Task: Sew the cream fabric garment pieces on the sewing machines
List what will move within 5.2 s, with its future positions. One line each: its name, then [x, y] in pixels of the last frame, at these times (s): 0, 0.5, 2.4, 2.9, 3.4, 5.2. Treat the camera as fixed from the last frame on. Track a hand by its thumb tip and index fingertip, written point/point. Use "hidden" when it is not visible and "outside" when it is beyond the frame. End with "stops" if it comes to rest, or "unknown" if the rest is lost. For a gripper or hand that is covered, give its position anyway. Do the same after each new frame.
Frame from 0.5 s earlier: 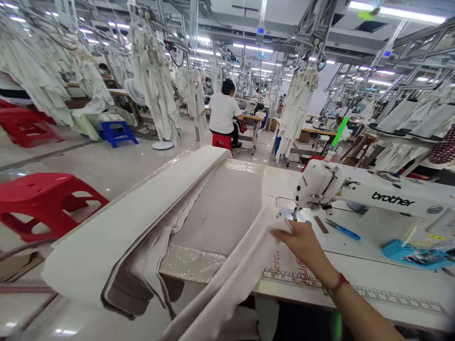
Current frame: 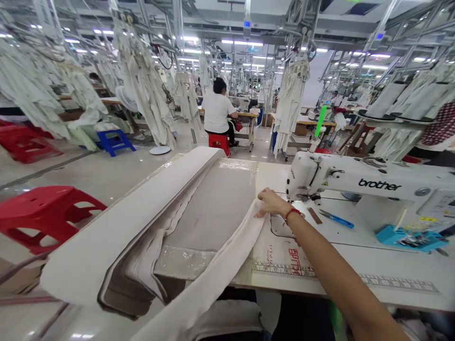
long cream fabric strip: [217, 275] [242, 256] [252, 244] [267, 245] [260, 246] [233, 232]
right hand: [256, 207]/[259, 203] [314, 265]/[315, 245] unknown

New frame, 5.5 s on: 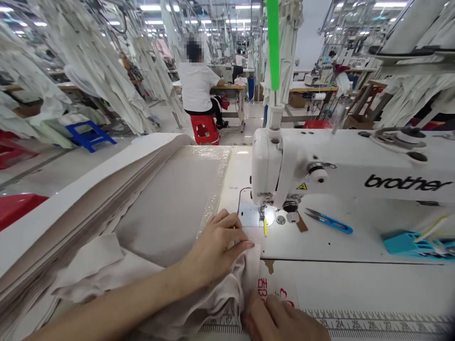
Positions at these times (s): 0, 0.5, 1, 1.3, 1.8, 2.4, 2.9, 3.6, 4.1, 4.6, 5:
long cream fabric strip: [135, 272] [149, 253] [143, 258] [142, 256] [148, 262] [161, 229] [163, 228] [173, 225] [173, 228] [165, 235] [171, 217]
left hand: [251, 239]/[247, 247] [245, 230]/[244, 242] [243, 233]/[244, 242] [243, 234]/[251, 237] [242, 296]/[251, 253] [251, 247]/[258, 220] [255, 244]/[260, 216] [252, 237]/[252, 241] [246, 239]/[254, 246] [245, 250]/[261, 247] [247, 219]/[257, 221]

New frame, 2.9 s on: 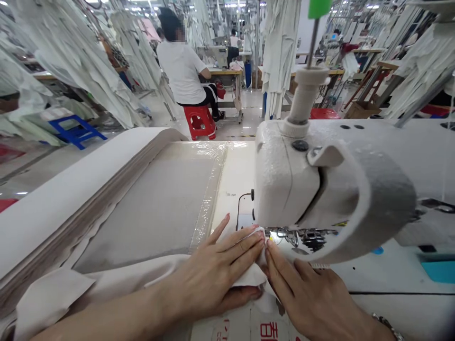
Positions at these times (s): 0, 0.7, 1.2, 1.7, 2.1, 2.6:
long cream fabric strip: [121, 280] [130, 284] [130, 291] [122, 294] [135, 259] [115, 258]
left hand: [261, 290]/[266, 243] [257, 284]/[256, 285] [248, 285]/[260, 294] [247, 301]/[270, 295] [248, 249]/[262, 248] [240, 216]/[241, 200]
right hand: [288, 279]/[264, 255] [304, 257]/[304, 282] [305, 283]/[278, 278] [292, 314]/[280, 318] [300, 265]/[269, 249] [294, 263]/[267, 248]

